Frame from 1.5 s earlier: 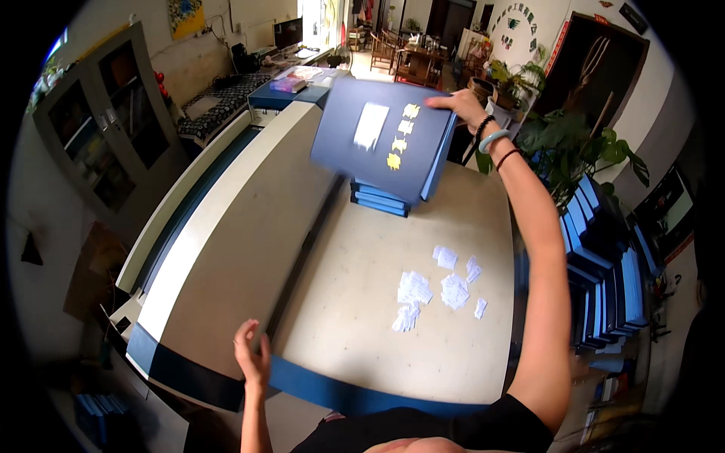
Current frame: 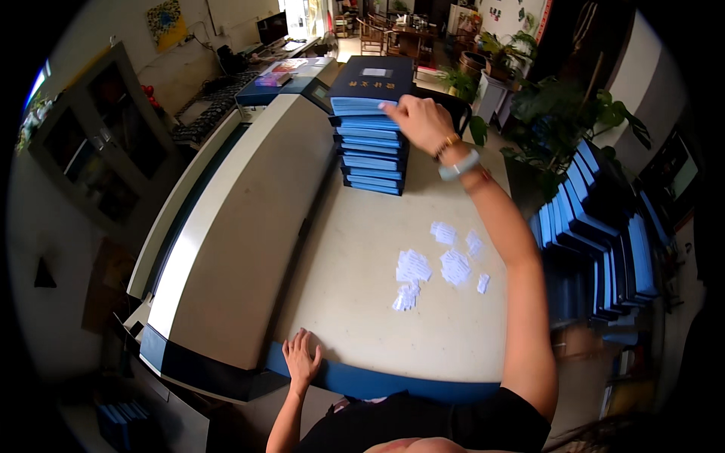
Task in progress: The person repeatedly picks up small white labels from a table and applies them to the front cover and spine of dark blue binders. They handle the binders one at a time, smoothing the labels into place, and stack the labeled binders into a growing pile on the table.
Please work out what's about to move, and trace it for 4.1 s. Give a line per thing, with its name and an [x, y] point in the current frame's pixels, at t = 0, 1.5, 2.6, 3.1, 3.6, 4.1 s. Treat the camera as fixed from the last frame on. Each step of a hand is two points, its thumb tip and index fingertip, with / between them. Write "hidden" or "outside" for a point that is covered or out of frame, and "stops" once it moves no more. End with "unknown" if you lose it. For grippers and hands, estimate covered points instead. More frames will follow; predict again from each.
left hand: [319, 347]/[308, 333] [425, 338]/[427, 323] [543, 328]/[549, 315] [561, 248]/[546, 233] [570, 216]/[560, 210] [568, 213]/[564, 209]

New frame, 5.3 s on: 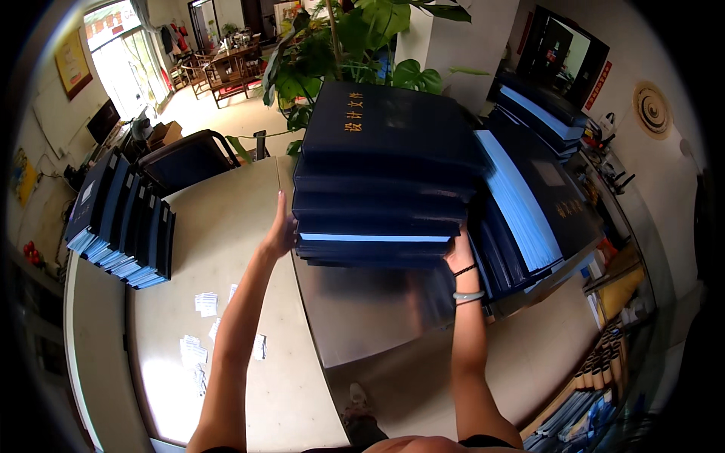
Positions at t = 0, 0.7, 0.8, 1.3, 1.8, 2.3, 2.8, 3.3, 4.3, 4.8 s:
stack of dark blue binders: [385, 190] [391, 221] [388, 237] [298, 362] [198, 444] [189, 451] [186, 446] [175, 451] hidden hidden
dark blue binder with gold lettering: [389, 130] [401, 162] [393, 179] [289, 313] [179, 416] [170, 434] [168, 430] [150, 448] hidden hidden
left hand: [285, 191]/[315, 199] [296, 186]/[320, 188] [287, 209]/[313, 207] [206, 389]/[225, 372] outside outside outside outside unknown
right hand: [465, 215]/[443, 216] [456, 250]/[444, 243] [456, 277]/[444, 268] [371, 383]/[357, 370] [217, 425]/[211, 423] [177, 411]/[179, 418] [168, 400]/[170, 401] outside outside outside

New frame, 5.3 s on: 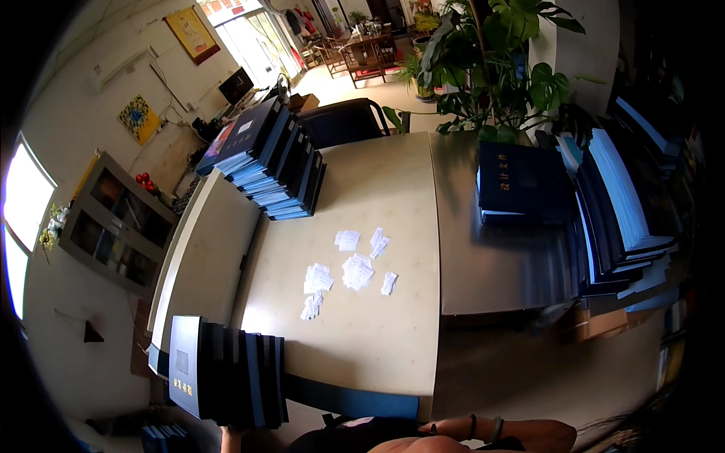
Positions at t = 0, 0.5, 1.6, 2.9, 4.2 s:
right hand: [420, 437]/[421, 443] [417, 435]/[430, 434] outside [314, 384]/[324, 394] [246, 323]/[260, 310]

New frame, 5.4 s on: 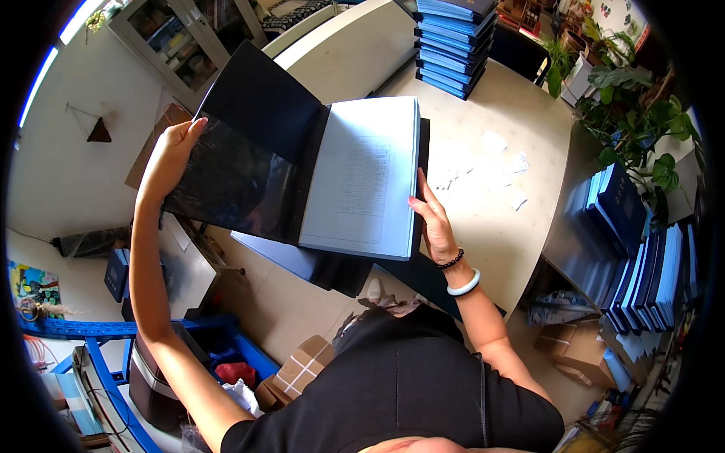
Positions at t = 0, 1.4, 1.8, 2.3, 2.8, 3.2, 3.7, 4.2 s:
dark blue binder with gold lettering: [317, 170] [320, 155] [314, 161] [313, 170] [313, 171] [337, 146] [357, 161] [371, 174]
left hand: [204, 118]/[188, 146] [210, 150]/[213, 119] [186, 154]/[198, 148] [208, 170]/[202, 116] [209, 175]/[203, 122] [203, 147]/[196, 104] [276, 138]/[283, 82] [318, 194]/[301, 155]
right hand: [412, 199]/[418, 173] [314, 220]/[296, 144] [215, 287]/[202, 220] [201, 294]/[191, 235] [205, 294]/[194, 237] [342, 145]/[374, 95] [432, 185]/[409, 194] [405, 214]/[402, 187]

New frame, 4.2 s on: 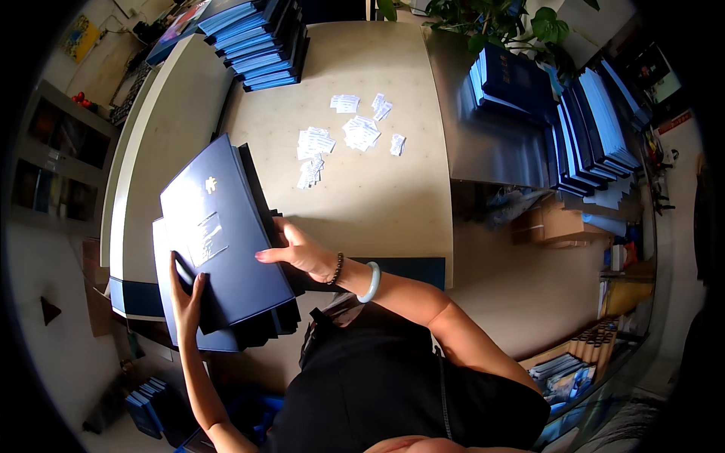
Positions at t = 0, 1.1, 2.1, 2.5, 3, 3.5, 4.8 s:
dark blue binder with gold lettering: [224, 236] [335, 257] stops
small pile of white labels: [344, 103] [344, 103] [341, 101] [374, 93] [376, 93] [376, 93] [387, 187]
narrow pile of white labels: [382, 106] [382, 106] [382, 106] [394, 87] [391, 91] [391, 91] [404, 177]
large pile of white labels: [360, 133] [360, 133] [360, 133] [360, 133] [360, 133] [332, 110] [335, 99]
tiny pile of white labels: [398, 144] [398, 144] [398, 144] [398, 144] [391, 145] hidden [357, 89]
left hand: [203, 277]/[173, 254] [327, 280]/[303, 261] [326, 284]/[303, 267] [326, 284]/[303, 268] [327, 285]/[304, 268] [327, 287]/[303, 269] [323, 278]/[302, 260]
right hand: [261, 260]/[259, 226] [372, 240]/[392, 246] [337, 123]/[332, 111] [370, 108]/[366, 96] [383, 161]/[375, 133] [334, 129]/[326, 114] [407, 169]/[406, 154]

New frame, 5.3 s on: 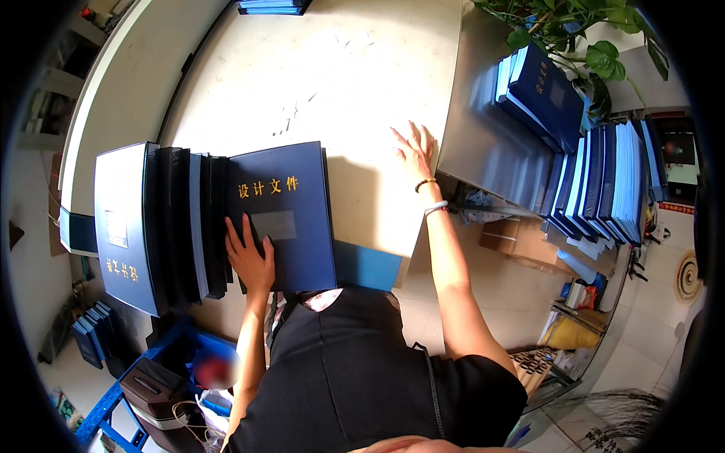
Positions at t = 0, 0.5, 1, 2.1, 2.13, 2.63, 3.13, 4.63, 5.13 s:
single white label: hidden hidden hidden [398, 118] [398, 118] [411, 119] [428, 128] [290, 224] [290, 223]
right hand: [394, 150]/[391, 131] [378, 166]/[378, 154] [371, 160]/[375, 140] [391, 121]/[395, 116] [391, 121]/[394, 117] [407, 115]/[412, 123] [436, 127]/[436, 126] [302, 220]/[308, 200] [302, 226]/[313, 201]

